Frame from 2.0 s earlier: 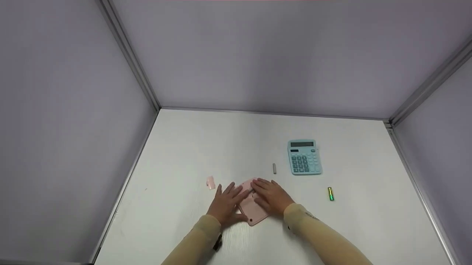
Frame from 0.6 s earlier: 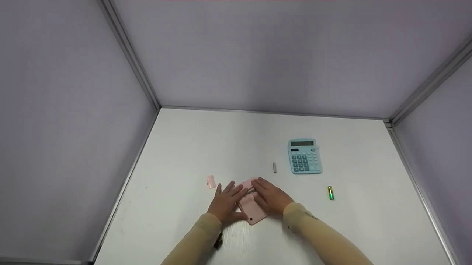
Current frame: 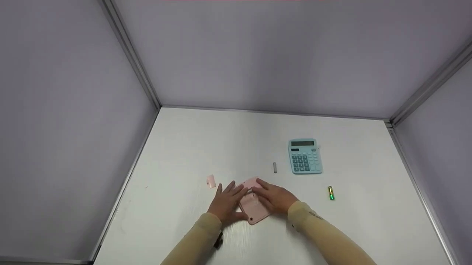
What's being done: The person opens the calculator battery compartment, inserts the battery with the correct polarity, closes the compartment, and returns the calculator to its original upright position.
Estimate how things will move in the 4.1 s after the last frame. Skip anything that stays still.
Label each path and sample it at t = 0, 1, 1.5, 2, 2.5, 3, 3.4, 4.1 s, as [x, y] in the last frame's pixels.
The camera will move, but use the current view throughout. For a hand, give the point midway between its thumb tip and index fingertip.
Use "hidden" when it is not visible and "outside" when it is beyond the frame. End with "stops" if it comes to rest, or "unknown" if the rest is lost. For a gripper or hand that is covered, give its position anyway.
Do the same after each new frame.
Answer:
small silver battery: [251, 191] [254, 194] [279, 242] [279, 242] [285, 247] [289, 247] [283, 229] [274, 197]
right hand: [254, 193] [254, 194] [254, 195] [272, 213] [280, 240] [281, 240] [283, 237] [273, 195]

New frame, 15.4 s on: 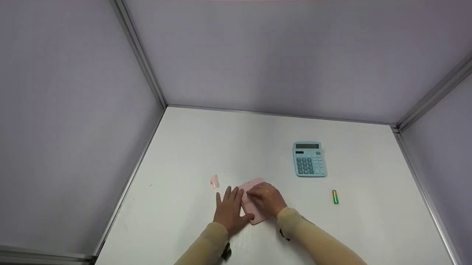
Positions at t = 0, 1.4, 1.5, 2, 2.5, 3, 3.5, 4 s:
right hand: [247, 194] [250, 187] [250, 187] [249, 189] [254, 187] [251, 188] [253, 189] [261, 191]

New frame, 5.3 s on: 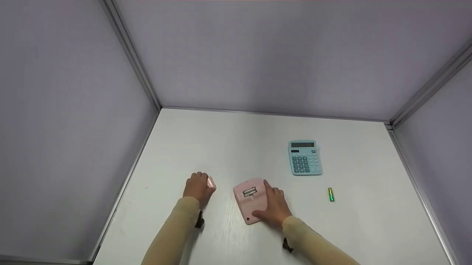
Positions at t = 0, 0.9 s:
pink battery cover: [211, 183] [223, 181]
left hand: [210, 183] [222, 180]

